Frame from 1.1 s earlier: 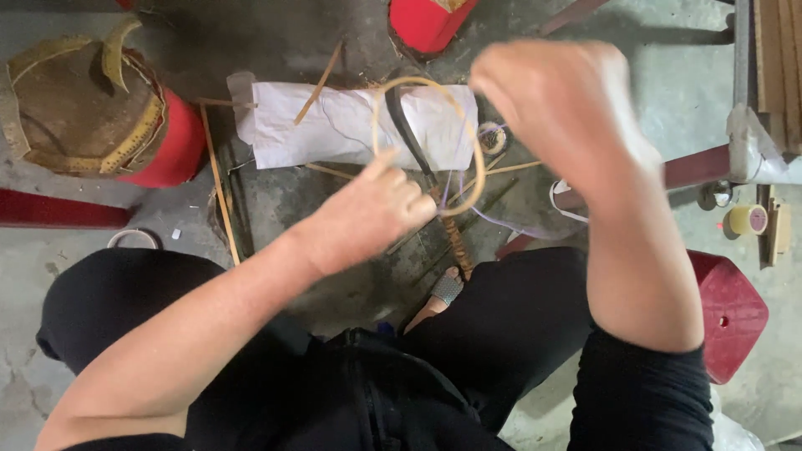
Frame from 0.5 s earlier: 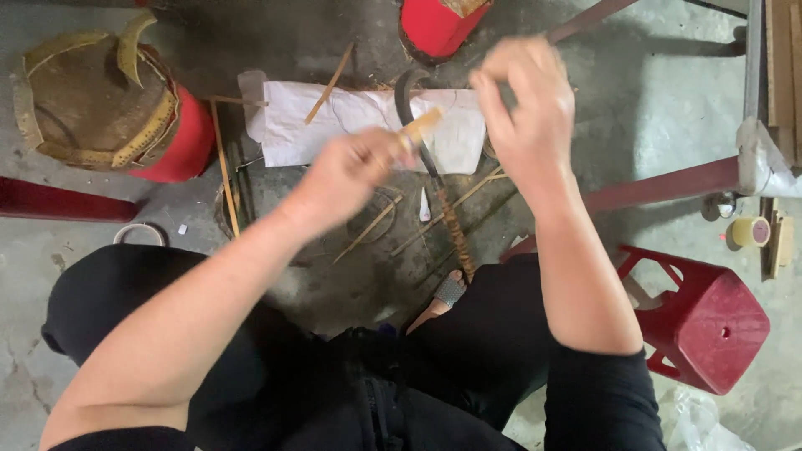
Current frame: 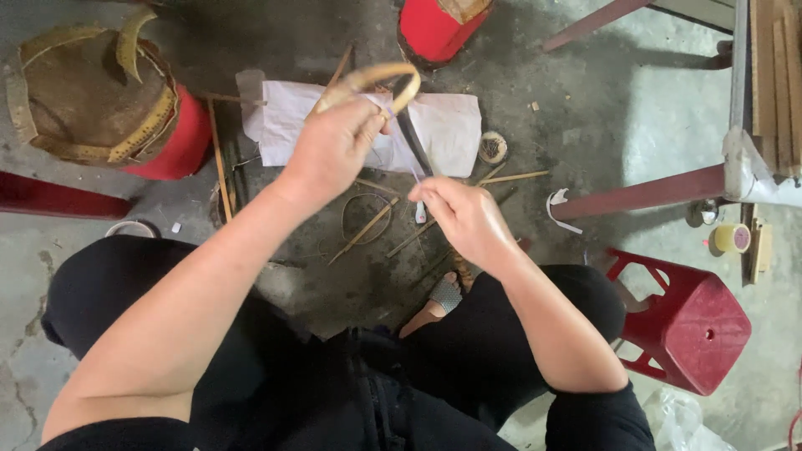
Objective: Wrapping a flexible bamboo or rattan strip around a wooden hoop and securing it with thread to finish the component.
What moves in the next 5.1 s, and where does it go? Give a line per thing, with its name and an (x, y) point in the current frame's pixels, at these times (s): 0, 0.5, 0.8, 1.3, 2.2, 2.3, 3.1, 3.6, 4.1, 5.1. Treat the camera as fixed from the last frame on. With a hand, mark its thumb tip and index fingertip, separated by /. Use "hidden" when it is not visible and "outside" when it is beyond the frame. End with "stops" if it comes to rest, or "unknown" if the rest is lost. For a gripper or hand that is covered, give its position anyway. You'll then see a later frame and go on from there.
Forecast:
bamboo hoop: (370, 96) (426, 129) (427, 128) (404, 131) (399, 145) (405, 148) (415, 153) (408, 124) (444, 188) (441, 163)
thin purple thread: (406, 153) (456, 158) (449, 144) (459, 149) (411, 127) (412, 127) (411, 128) (418, 141) (434, 201) (437, 176)
left hand: (385, 116)/(389, 136) (411, 187)/(414, 184) (417, 185)/(426, 177) (416, 188)/(457, 153) (393, 124)/(416, 112) (393, 124)/(417, 110) (392, 120)/(418, 110) (390, 117)/(418, 95) (435, 179)/(447, 195) (426, 148)/(450, 146)
right hand: (428, 190)/(413, 194) (489, 106)/(493, 112) (461, 92)/(475, 101) (444, 92)/(451, 101) (426, 143)/(427, 123) (431, 140)/(431, 128) (429, 145)/(433, 141) (471, 197)/(477, 170) (435, 192)/(441, 173) (454, 186)/(438, 178)

